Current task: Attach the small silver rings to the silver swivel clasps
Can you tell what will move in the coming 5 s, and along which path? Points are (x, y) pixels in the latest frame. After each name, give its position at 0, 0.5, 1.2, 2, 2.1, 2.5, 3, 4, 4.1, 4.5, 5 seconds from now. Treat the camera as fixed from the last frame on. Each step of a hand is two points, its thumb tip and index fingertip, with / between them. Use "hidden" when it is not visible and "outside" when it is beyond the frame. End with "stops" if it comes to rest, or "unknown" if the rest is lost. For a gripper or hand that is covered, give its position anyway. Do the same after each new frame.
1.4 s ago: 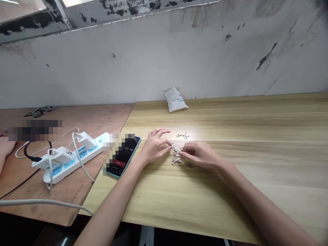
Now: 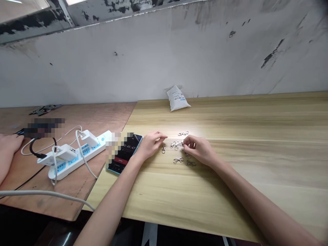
silver swivel clasp: (182, 144) (181, 145) (177, 143) (176, 144) (177, 144) (177, 144) (177, 143) (178, 142) (176, 143) (176, 142) (179, 142)
small silver ring: (167, 137) (166, 138) (171, 142) (173, 145) (174, 145) (175, 145) (174, 145) (175, 143) (174, 143) hidden hidden
left hand: (164, 139)/(168, 139) (166, 139)/(167, 139) (170, 143)/(169, 144) (174, 146)/(172, 146) (175, 146)/(172, 146) (175, 147)/(177, 145) (175, 147)/(175, 145) (174, 145)/(176, 144) (174, 144)/(176, 143) (169, 141)/(170, 143) (173, 143)/(174, 141)
right hand: (184, 147)/(185, 148) (184, 147)/(184, 148) (181, 143)/(180, 144) (180, 144)/(179, 144) (180, 144)/(178, 145) (180, 144)/(178, 146) (179, 144)/(178, 146) (180, 142)/(179, 146) (180, 143)/(179, 147) (180, 143)/(179, 147) (183, 140)/(182, 142)

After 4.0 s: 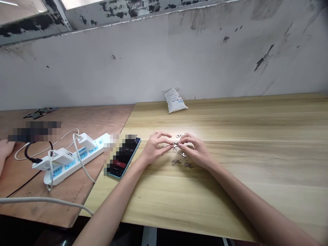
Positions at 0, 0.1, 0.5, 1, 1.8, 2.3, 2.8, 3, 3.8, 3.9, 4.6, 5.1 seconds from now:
silver swivel clasp: (183, 135) (183, 135) (183, 135) (183, 135) (182, 136) (182, 136) (187, 139) (188, 139) (191, 141) (190, 142) (185, 143) (177, 143)
left hand: (172, 147)/(174, 146) (172, 146)/(174, 145) (167, 143)/(168, 145) (171, 145)/(172, 143) (172, 146)/(172, 148) (161, 141)/(162, 141) (163, 141)/(162, 143) (164, 142)/(163, 144) (165, 142)/(165, 143) (164, 143)/(165, 144) (167, 141)/(167, 142) (170, 143)/(171, 143)
right hand: (178, 144)/(177, 148) (178, 145)/(177, 149) (178, 145)/(177, 149) (181, 142)/(180, 144) (180, 143)/(178, 146) (184, 140)/(179, 135) (186, 139)/(183, 139) (189, 139)/(186, 141) (194, 142)/(188, 142) (194, 144)/(188, 145) (187, 143)/(186, 144) (180, 144)/(180, 146)

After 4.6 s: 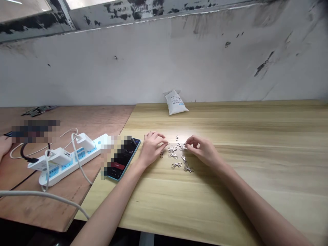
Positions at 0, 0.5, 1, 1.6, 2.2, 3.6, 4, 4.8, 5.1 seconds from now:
silver swivel clasp: (185, 146) (177, 146) stops
small silver ring: (168, 143) (171, 145) (173, 145) stops
left hand: (167, 144)/(168, 145) (170, 145)/(172, 146) (170, 147)/(171, 150) (176, 149)/(177, 147) (171, 145)/(171, 147) (175, 148)/(175, 148) (176, 146)/(177, 149) (175, 143)/(177, 150) (175, 144)/(177, 152)
right hand: (187, 146)/(187, 147) (180, 146)/(180, 149) stops

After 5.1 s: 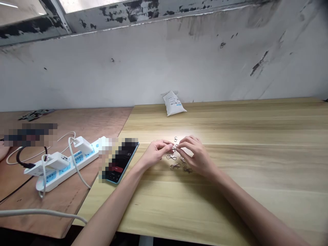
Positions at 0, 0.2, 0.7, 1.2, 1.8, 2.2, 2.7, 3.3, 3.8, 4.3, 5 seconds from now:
silver swivel clasp: (176, 139) (176, 139) (176, 139) (176, 139) (176, 139) (176, 139) (175, 140) (174, 143) (173, 146) stops
left hand: (173, 145)/(175, 153) (174, 146)/(177, 153) (170, 146)/(170, 149) (173, 148)/(172, 149) (170, 145)/(170, 146) (169, 148)/(169, 148) (154, 143)/(154, 144) (160, 147)/(159, 148) (162, 145)/(163, 147) (164, 147)/(164, 148) (168, 149)/(166, 150)
right hand: (178, 149)/(177, 151) (177, 149)/(176, 151) (178, 146)/(178, 151) (178, 143)/(178, 148) (178, 144)/(177, 149) (176, 148)/(177, 153) (177, 146)/(175, 140) (177, 146)/(175, 144) (177, 146)/(178, 150) (174, 150)/(175, 150) (177, 146)/(176, 148)

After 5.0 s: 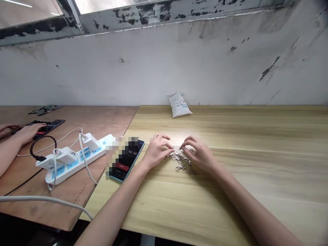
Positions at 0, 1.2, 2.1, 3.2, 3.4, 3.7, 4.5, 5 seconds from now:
left hand: (174, 150)/(172, 151) (175, 149)/(172, 150) (175, 150)/(172, 151) (174, 147)/(171, 149) (174, 146)/(172, 148) (175, 147)/(173, 146) (179, 148)/(180, 151) (175, 148)/(175, 150)

